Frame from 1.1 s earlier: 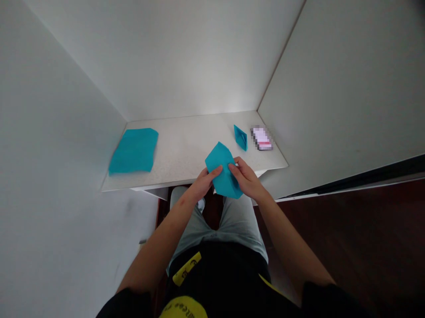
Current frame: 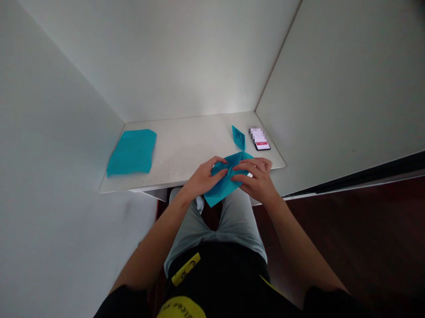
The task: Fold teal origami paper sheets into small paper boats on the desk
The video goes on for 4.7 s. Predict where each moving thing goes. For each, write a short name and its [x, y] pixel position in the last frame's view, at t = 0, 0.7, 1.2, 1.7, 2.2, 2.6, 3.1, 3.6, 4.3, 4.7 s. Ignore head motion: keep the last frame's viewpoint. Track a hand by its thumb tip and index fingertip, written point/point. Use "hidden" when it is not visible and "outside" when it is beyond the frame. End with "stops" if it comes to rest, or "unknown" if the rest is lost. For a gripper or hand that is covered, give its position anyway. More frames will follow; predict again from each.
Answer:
teal origami paper sheet: [227, 177] [229, 176] [228, 175] [229, 177] [226, 184] [226, 179] [217, 177] [222, 171] [210, 175] [198, 168]
left hand: [227, 170]/[228, 164] [220, 166]/[222, 155] [224, 173]/[220, 161] [226, 173]/[226, 167] unknown
right hand: [236, 176]/[233, 180] [235, 170]/[232, 161] [236, 166]/[240, 166] [241, 165]/[246, 160] [231, 162]/[234, 156] [235, 159]/[238, 155] [230, 173]/[240, 161] [229, 177]/[234, 168] [215, 187]/[216, 166] [211, 185]/[207, 171]

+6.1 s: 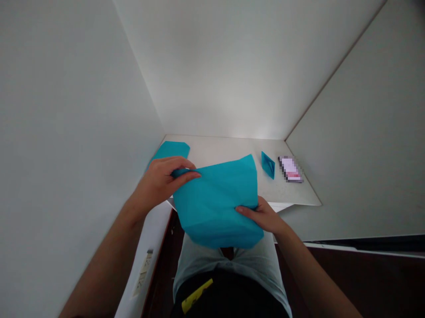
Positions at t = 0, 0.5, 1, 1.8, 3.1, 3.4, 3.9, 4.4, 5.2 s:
teal origami paper sheet: [218, 203] [213, 203] [176, 161] stops
teal origami paper sheet: [268, 165] [268, 165] [268, 165] [268, 166] [239, 186] [241, 187] [242, 184] [239, 183] [244, 186]
left hand: [199, 173]/[195, 170] [197, 184]/[198, 184] [174, 151]/[167, 152] [188, 162]/[181, 154] [237, 178]/[237, 173] [237, 179]/[239, 175] [235, 178]/[238, 174] [234, 177]/[236, 169] [237, 178]/[238, 169]
right hand: [237, 210]/[228, 195] [228, 193]/[226, 189] [260, 214]/[257, 211] [269, 161]/[269, 159] [242, 172]/[242, 176] [249, 171]/[251, 176] [252, 169]/[254, 172] [241, 182]/[241, 179] [250, 181]/[245, 180]

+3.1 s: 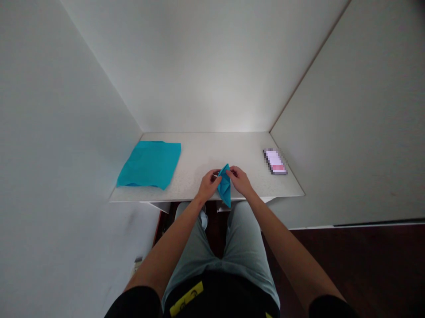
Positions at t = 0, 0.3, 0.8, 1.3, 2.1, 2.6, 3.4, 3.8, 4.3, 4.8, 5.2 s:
left hand: [221, 177]/[222, 171] [221, 178]/[224, 172] [220, 177]/[223, 172] [218, 175]/[220, 167] [222, 176]/[223, 166] [233, 171]/[232, 167] [227, 169]/[228, 168] [227, 172]/[227, 168] [227, 174]/[228, 168] [227, 171]/[227, 170] [213, 156]/[213, 160]
right hand: [226, 170]/[226, 174] [233, 170]/[235, 173] [236, 166]/[239, 169] [225, 180]/[227, 177] [235, 179]/[230, 178] [235, 180]/[231, 177] [234, 181]/[231, 179] [234, 182]/[232, 181] [234, 181]/[232, 180] [234, 179]/[231, 177] [237, 177]/[233, 175]

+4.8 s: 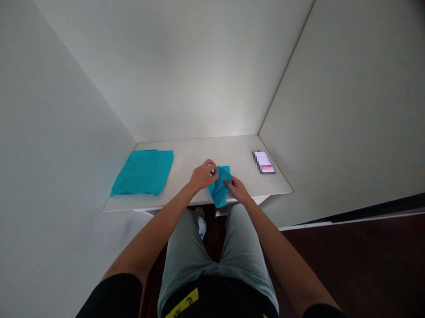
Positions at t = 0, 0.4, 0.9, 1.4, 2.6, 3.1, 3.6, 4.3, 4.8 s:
teal origami paper sheet: [220, 185] [217, 182] [227, 181] [218, 182] [209, 188] [200, 182] [150, 170] [142, 174] [147, 174]
left hand: [217, 173]/[217, 173] [202, 160]/[203, 164] [216, 174]/[204, 167] [215, 178]/[209, 174] [197, 179]/[196, 180] [171, 180]/[172, 183] [128, 189]/[130, 189] [149, 179]/[146, 173] [169, 180]/[161, 170]
right hand: [224, 181]/[222, 180] [226, 179]/[224, 177] [233, 176]/[230, 175] [229, 175]/[226, 172] [225, 179]/[223, 176] [226, 167]/[227, 170] [201, 164]/[205, 169] [206, 181]/[210, 182] [206, 181]/[209, 183]

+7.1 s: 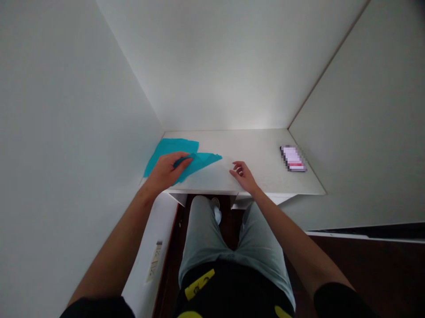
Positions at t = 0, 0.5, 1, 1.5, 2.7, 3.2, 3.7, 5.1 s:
teal origami paper sheet: [194, 163] [227, 174] [236, 175] stops
left hand: [191, 159]/[192, 158] [233, 132]/[229, 127] [236, 183]/[233, 169] [237, 184]/[233, 169] [236, 159]/[227, 148] [235, 159]/[227, 147] [235, 159]/[227, 147] [224, 167]/[221, 162]
right hand: [230, 170]/[232, 164] [248, 164]/[246, 165] [250, 168]/[255, 157] [242, 162]/[248, 153] [242, 162]/[248, 150] [240, 170]/[237, 161] [238, 171]/[237, 160] [240, 168]/[247, 155]

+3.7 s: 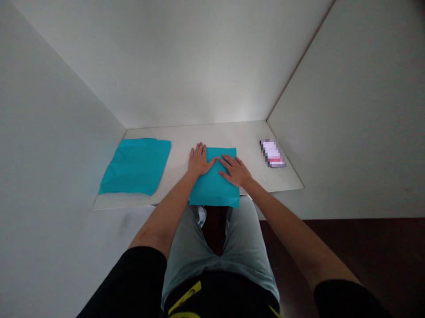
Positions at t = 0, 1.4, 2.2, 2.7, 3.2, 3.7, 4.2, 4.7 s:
teal origami paper sheet: [215, 177] [215, 175] [214, 164] [214, 171] [214, 176] stops
left hand: [214, 157]/[205, 144] [203, 168]/[200, 162] [194, 165]/[191, 163] [193, 166]/[195, 164] [196, 165]/[200, 160] [220, 179]/[213, 163] [221, 182]/[211, 162] [205, 175]/[195, 161]
right hand: [219, 172]/[217, 159] [221, 169]/[227, 153] [225, 165]/[230, 152] [230, 163]/[228, 161] [235, 159]/[229, 157] [229, 161]/[226, 157] [212, 176]/[210, 164] [216, 174]/[217, 160]

